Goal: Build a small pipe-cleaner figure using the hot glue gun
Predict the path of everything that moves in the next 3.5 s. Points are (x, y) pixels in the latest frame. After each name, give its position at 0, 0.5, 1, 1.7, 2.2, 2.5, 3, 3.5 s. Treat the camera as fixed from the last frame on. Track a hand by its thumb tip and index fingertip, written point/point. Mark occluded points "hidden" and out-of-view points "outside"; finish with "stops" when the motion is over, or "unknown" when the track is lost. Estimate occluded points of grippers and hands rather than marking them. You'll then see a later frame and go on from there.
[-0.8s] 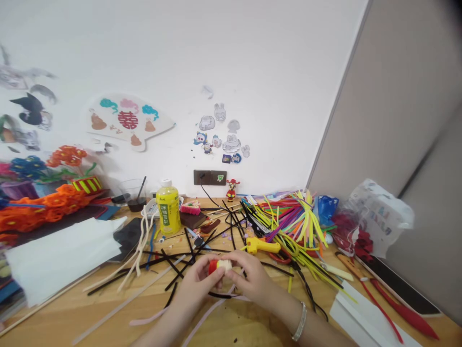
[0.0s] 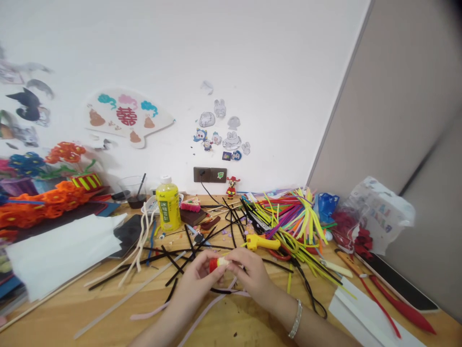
red and cream pipe-cleaner figure: (219, 264) (220, 266) (221, 265) (217, 256) (226, 259) (222, 259) (224, 259) (233, 260)
left hand: (228, 265)/(222, 262) (230, 267)/(223, 265) (231, 270)/(225, 261) (220, 254)/(225, 257) (230, 269)/(226, 258) (219, 269)/(219, 256) (217, 271)/(223, 258) (229, 270)/(228, 252)
right hand: (228, 266)/(222, 266) (229, 263)/(224, 261) (228, 259)/(225, 259) (228, 253)/(224, 254) (230, 249)/(229, 255) (229, 253)/(227, 254) (229, 257)/(224, 259) (234, 250)/(228, 249)

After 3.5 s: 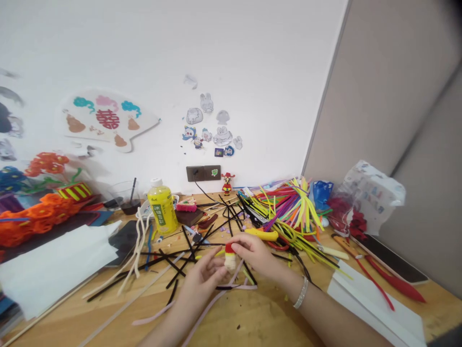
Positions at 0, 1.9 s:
left hand: (227, 267)/(226, 249) (145, 256)/(141, 252)
right hand: (231, 246)/(225, 246) (229, 257)/(222, 252)

